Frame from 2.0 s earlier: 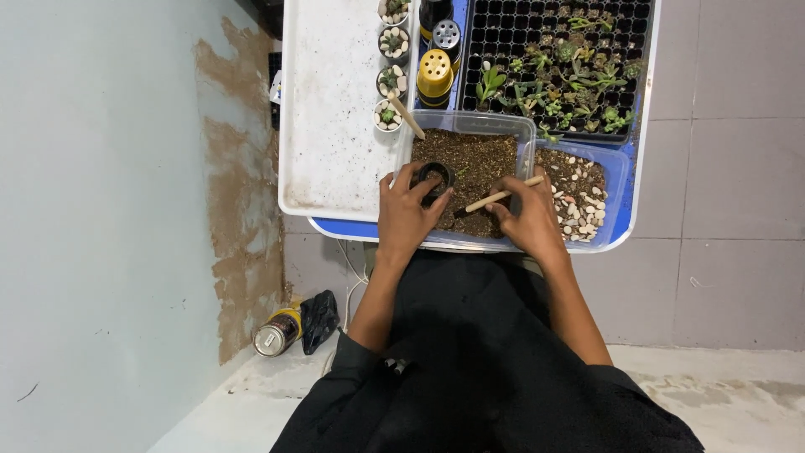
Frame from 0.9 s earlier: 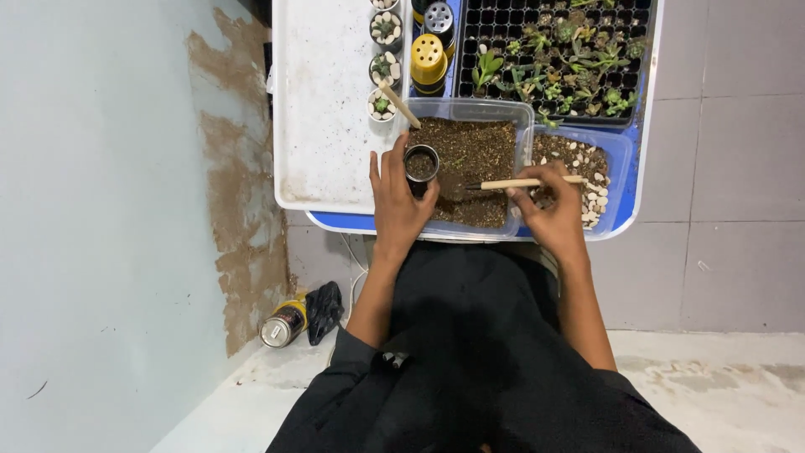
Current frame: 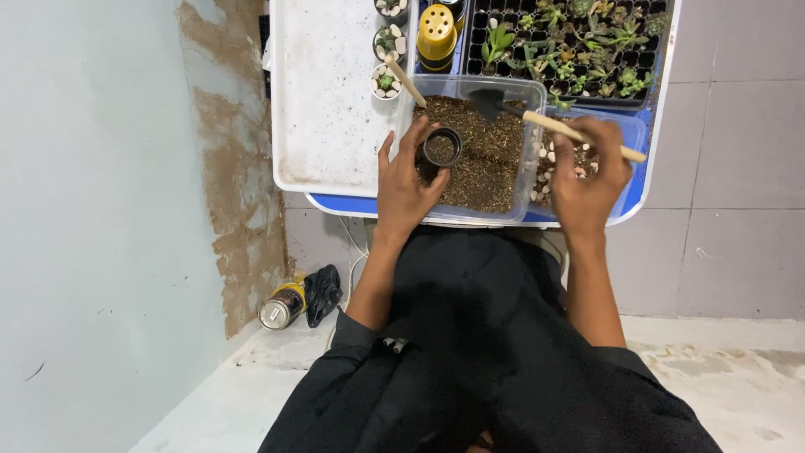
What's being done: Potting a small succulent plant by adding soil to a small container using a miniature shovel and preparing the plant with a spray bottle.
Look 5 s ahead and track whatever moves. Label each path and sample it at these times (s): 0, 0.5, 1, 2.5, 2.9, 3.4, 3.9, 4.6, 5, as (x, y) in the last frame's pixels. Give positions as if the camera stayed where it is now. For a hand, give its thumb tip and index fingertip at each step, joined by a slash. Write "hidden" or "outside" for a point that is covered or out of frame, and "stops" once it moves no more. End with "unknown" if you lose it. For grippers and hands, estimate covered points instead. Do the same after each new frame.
miniature shovel with wooden handle and black blade: (556, 126) (498, 133) (505, 125) (505, 123) (507, 123) (507, 123) (523, 127) (499, 158) (497, 164)
left hand: (444, 167)/(423, 114) (453, 172)/(447, 159) stops
right hand: (558, 130)/(566, 127) (501, 136)/(505, 131) (506, 129)/(511, 126) (509, 133)/(508, 123) (510, 135)/(513, 126) (505, 134)/(513, 125) (522, 134)/(525, 128) (501, 167)/(503, 155) (491, 173)/(495, 159)

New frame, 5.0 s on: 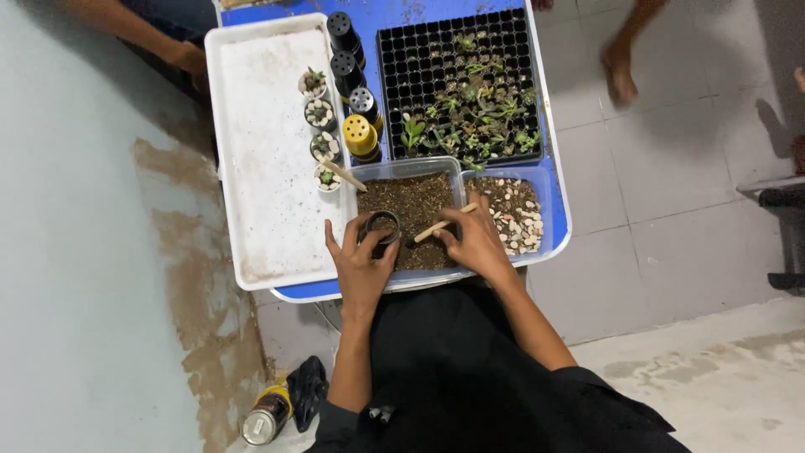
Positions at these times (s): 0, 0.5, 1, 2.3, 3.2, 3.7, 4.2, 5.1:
miniature shovel with wooden handle and black blade: (436, 226) (454, 217) (475, 197) (440, 230) (482, 191) (453, 210) (483, 203) (447, 229)
left hand: (397, 235)/(388, 235) (396, 233)/(386, 232) (395, 240)/(357, 199) (400, 235)/(393, 228) (391, 236)/(356, 200) (403, 239)/(371, 201) (402, 239)/(395, 236) (402, 242)/(390, 236)
right hand: (433, 235)/(434, 223) (454, 224)/(452, 218) (477, 200)/(477, 190) (439, 240)/(439, 226) (484, 193)/(485, 190) (446, 214)/(449, 211) (487, 209)/(486, 203) (449, 233)/(447, 228)

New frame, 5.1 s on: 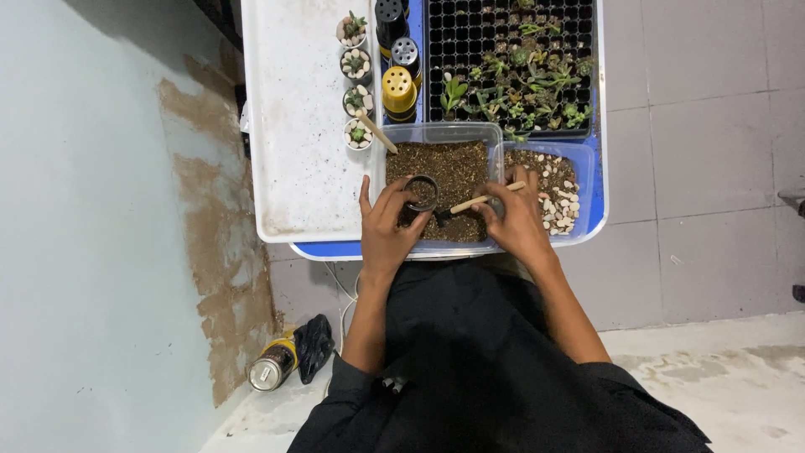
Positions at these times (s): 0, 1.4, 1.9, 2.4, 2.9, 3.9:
miniature shovel with wooden handle and black blade: (477, 201) (478, 199) (520, 184) (513, 173) (530, 167) (510, 183)
left hand: (430, 209)/(419, 201) (426, 205)/(424, 192) (420, 204)/(407, 166) (426, 206)/(396, 157) (428, 209)/(421, 191) (424, 207)/(415, 178)
right hand: (478, 205)/(477, 200) (477, 206)/(479, 200) (519, 188)/(523, 182) (510, 176)/(515, 166) (526, 169)/(529, 167) (514, 187)/(512, 180)

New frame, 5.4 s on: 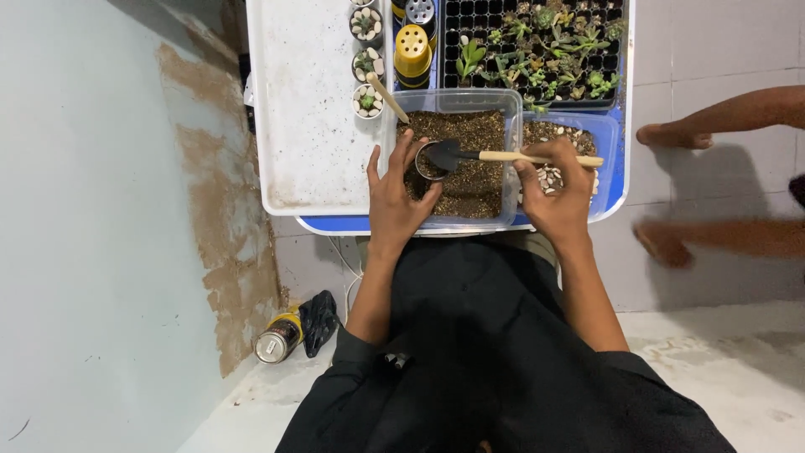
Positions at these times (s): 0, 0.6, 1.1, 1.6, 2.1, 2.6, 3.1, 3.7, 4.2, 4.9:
miniature shovel with wooden handle and black blade: (514, 156) (520, 154) (503, 166) (487, 174) (503, 168) (540, 148) (516, 151) (520, 152) (511, 155) (509, 150)
left hand: (437, 181)/(411, 130) (438, 182)/(412, 131) (432, 176)/(425, 155) (433, 175)/(429, 162) (433, 175)/(422, 153) (427, 176)/(406, 135) (435, 182)/(418, 130) (440, 178)/(407, 135) (439, 178)/(414, 138) (435, 179)/(414, 137)
right hand: (515, 158)/(523, 158) (520, 153)/(527, 151) (506, 166)/(505, 165) (476, 189)/(481, 173) (489, 182)/(495, 171) (531, 148)/(539, 142) (506, 155)/(512, 143) (517, 158)/(509, 147) (511, 167)/(503, 144) (507, 169)/(508, 130)

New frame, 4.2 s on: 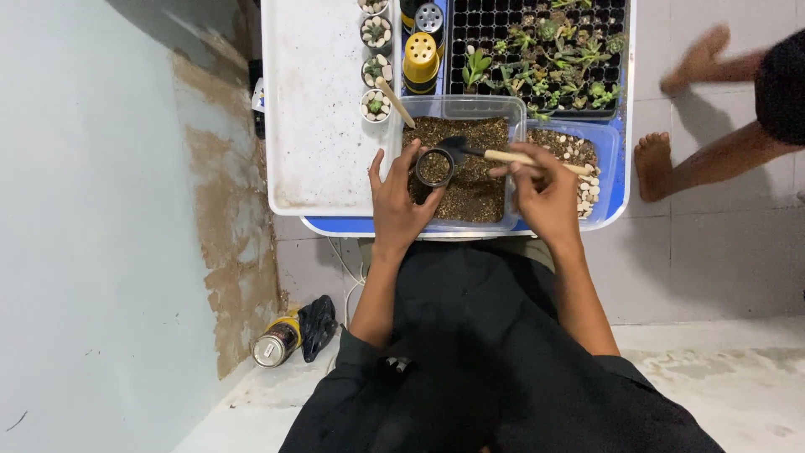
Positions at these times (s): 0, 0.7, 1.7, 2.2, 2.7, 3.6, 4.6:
miniature shovel with wooden handle and black blade: (513, 157) (511, 153) (531, 152) (524, 155) (534, 164) (535, 129) (496, 160)
left hand: (442, 180)/(419, 140) (438, 181)/(419, 139) (451, 183)/(432, 151) (454, 185)/(433, 154) (447, 188)/(438, 151) (441, 185)/(432, 146) (434, 176)/(422, 141)
right hand: (513, 169)/(505, 146) (509, 171)/(510, 133) (536, 161)/(533, 147) (523, 167)/(520, 146) (543, 164)/(524, 138) (565, 119)/(576, 119) (523, 176)/(532, 172)

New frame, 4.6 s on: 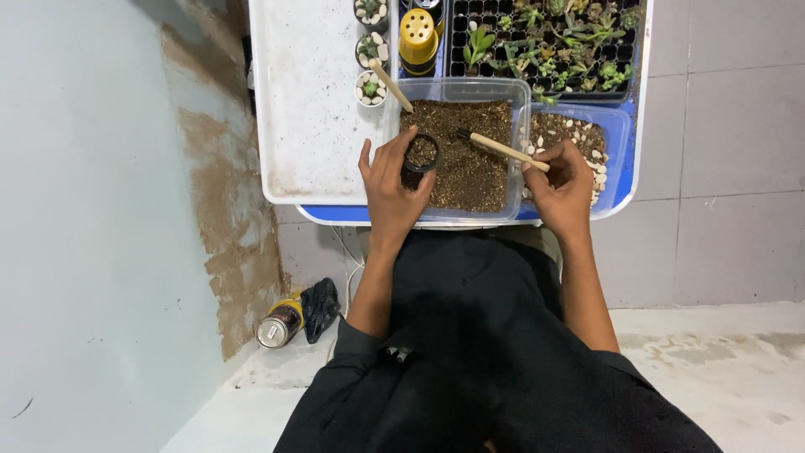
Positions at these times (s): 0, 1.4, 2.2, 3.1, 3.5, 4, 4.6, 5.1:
miniature shovel with wooden handle and black blade: (497, 147) (482, 136) (491, 133) (484, 141) (498, 148) (501, 159) (518, 142) (491, 178)
left hand: (432, 165)/(418, 128) (434, 168)/(419, 130) (432, 168)/(419, 129) (431, 166)/(414, 128) (427, 165)/(403, 121) (431, 166)/(404, 120) (432, 165)/(413, 134) (432, 165)/(425, 144)
right hand: (525, 164)/(535, 160) (497, 155)/(504, 145) (512, 142)/(517, 146) (503, 152)/(511, 159) (524, 160)/(530, 167) (523, 163)/(531, 170) (543, 152)/(552, 155) (509, 183)/(519, 181)

